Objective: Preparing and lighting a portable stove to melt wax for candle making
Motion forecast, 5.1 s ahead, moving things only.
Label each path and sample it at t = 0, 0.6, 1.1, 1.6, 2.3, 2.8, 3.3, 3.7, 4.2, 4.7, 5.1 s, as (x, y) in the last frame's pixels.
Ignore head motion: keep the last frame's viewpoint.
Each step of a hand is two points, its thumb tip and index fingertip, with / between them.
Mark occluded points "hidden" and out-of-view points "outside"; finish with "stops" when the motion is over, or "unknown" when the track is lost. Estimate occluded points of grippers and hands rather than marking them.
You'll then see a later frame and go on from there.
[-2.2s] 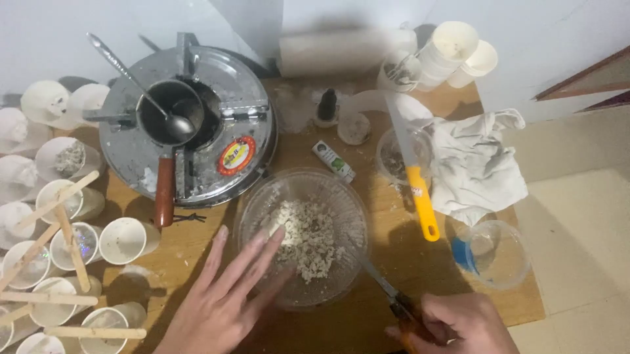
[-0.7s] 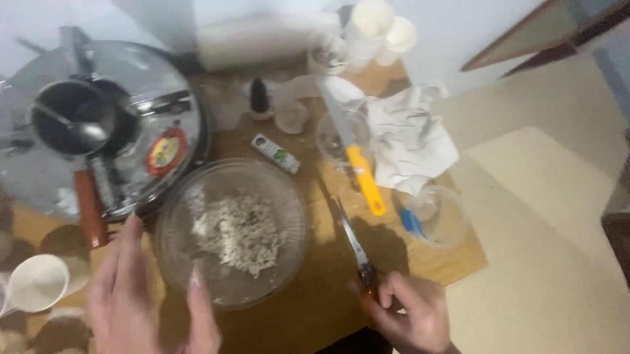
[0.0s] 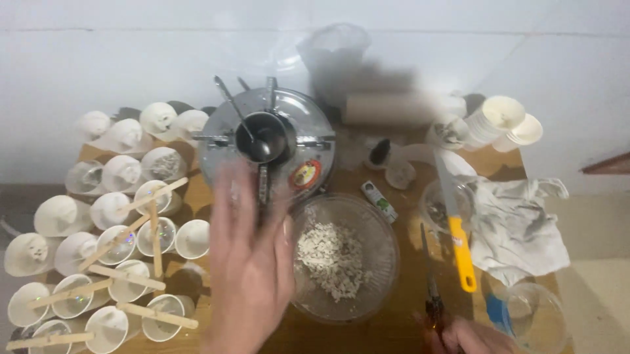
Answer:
small saucepan with wooden handle: (261, 138) (261, 138) (264, 138) (263, 137) (259, 137) (266, 219) (271, 273) (266, 280) (265, 291) stops
metal spoon: (241, 120) (241, 120) (244, 117) (245, 119) (241, 116) (249, 198) (253, 252) (248, 254) (245, 272) stops
scissors with orange handles: (433, 303) (424, 302) (416, 302) (415, 286) (403, 288) hidden hidden hidden hidden (400, 339) (400, 339)
clear plastic bowl of wax flakes: (341, 258) (341, 258) (341, 258) (341, 258) (341, 258) (365, 277) (371, 289) stops
left hand: (283, 224)/(281, 178) (277, 172)/(248, 189) (285, 191)/(247, 213) (268, 204)/(240, 228) (238, 202)/(238, 249) unknown
right hand: (430, 338)/outside (416, 324)/(443, 348) (408, 318)/(438, 342) (418, 321)/(429, 313) (409, 310)/(423, 296) (430, 348)/(403, 319) (340, 216)/(366, 202) (326, 191)/(346, 200) (349, 180)/(365, 193) (342, 192)/(350, 192) (341, 184)/(358, 198)

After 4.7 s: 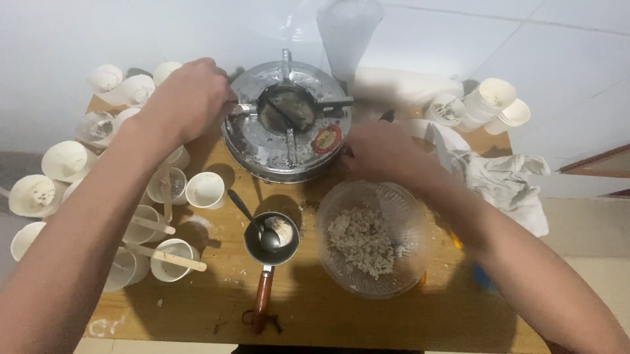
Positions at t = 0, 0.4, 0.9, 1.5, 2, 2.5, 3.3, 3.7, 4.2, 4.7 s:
left hand: (220, 97)/(211, 107) (235, 108)/(224, 110) (239, 107)/(239, 104) (239, 106)/(230, 115) (242, 103)/(229, 110) (240, 103)/(222, 119) (245, 105)/(227, 115) (244, 104)/(223, 114) (244, 117)/(221, 106) (253, 118)/(203, 131)
right hand: (347, 153)/(354, 154) (346, 145)/(361, 159) (340, 153)/(352, 106) (290, 169)/(348, 157) (295, 171)/(351, 166) (284, 152)/(339, 156) (284, 161)/(345, 171) (286, 161)/(341, 177) (339, 160)/(349, 158) (369, 157)/(375, 163)

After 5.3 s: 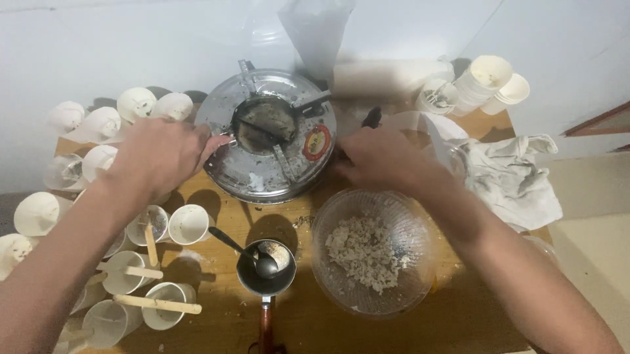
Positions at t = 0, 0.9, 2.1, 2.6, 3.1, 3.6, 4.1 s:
round metal portable stove: (265, 134) (268, 133) (274, 140) (272, 135) (274, 136) (295, 125) (295, 107)
left hand: (225, 140)/(186, 155) (229, 144)/(192, 160) (228, 149)/(199, 159) (229, 150)/(208, 154) (204, 124)/(182, 158) (225, 126)/(203, 155) (191, 44)/(224, 89)
right hand: (336, 166)/(351, 169) (322, 173)/(361, 145) (349, 167)/(331, 98) (357, 156)/(363, 138) (359, 122)/(355, 123) (354, 115)/(366, 105) (370, 107)/(376, 93)

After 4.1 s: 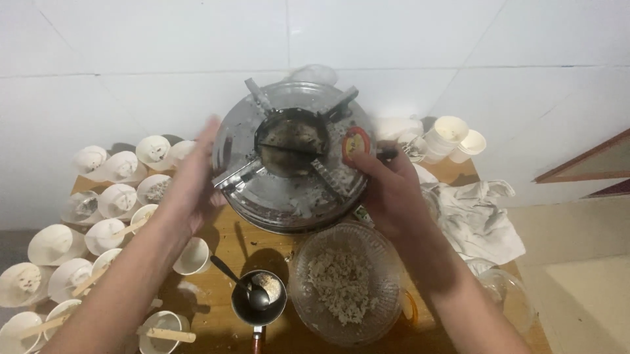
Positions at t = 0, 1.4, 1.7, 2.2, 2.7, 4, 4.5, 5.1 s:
round metal portable stove: (293, 155) (288, 128) (284, 129) (275, 145) (263, 148) (256, 151) (250, 143) (249, 145)
left hand: (220, 111)/(237, 140) (220, 111)/(246, 120) (215, 119)/(238, 121) (209, 122)/(233, 137) (199, 124)/(211, 126) (182, 116)/(185, 118) (168, 105)/(171, 111) (196, 133)/(185, 124)
right hand: (352, 156)/(357, 145) (398, 90)/(383, 117) (387, 77)/(378, 113) (366, 97)/(363, 114) (323, 170)/(352, 131) (328, 200)/(344, 137) (317, 192)/(331, 131) (350, 103)/(350, 110)

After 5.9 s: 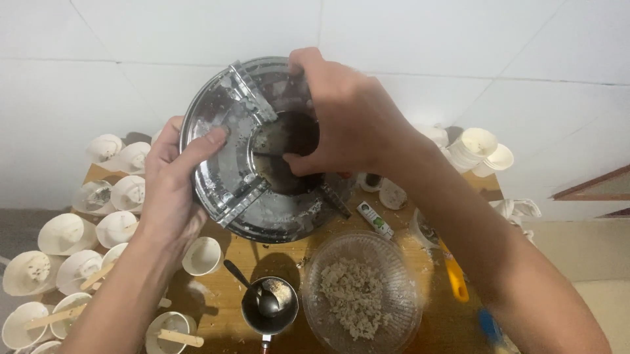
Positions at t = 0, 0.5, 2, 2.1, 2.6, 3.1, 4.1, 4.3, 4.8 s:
round metal portable stove: (271, 149) (261, 146) (273, 164) (277, 170) (293, 153) (284, 154) (282, 159) (291, 158) (284, 149)
left hand: (226, 135)/(210, 124) (216, 136)/(204, 122) (219, 115)/(230, 125) (231, 125)/(237, 140) (233, 99)/(241, 128) (214, 78)/(247, 101) (312, 153)/(277, 129) (310, 157)/(293, 136) (287, 106)/(237, 147)
right hand: (287, 157)/(289, 79) (282, 162)/(287, 82) (357, 186)/(352, 177) (359, 196)/(355, 187) (358, 188)/(360, 185) (356, 180)/(367, 175) (455, 32)/(427, 64) (398, 68)/(386, 104) (351, 44)/(341, 79)

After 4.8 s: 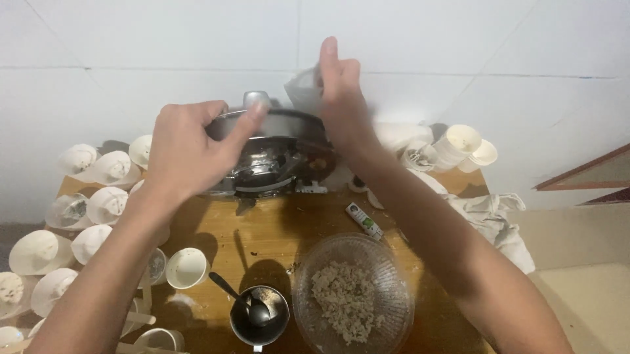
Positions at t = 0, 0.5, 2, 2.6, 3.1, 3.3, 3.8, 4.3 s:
round metal portable stove: (266, 152) (255, 148) (255, 153) (250, 155) (250, 183) (257, 193) (267, 198) (273, 195)
left hand: (266, 108)/(216, 152) (211, 94)/(201, 134) (205, 106)/(203, 139) (207, 99)/(219, 127) (249, 107)/(228, 129) (256, 133)/(232, 141) (233, 147)/(219, 141) (283, 255)/(243, 159)
right hand: (330, 42)/(322, 79) (329, 26)/(327, 5) (366, 82)/(347, 89) (336, 119)/(332, 92) (285, 147)/(306, 163) (279, 164)/(309, 174) (319, 158)/(329, 161) (353, 179)/(343, 177)

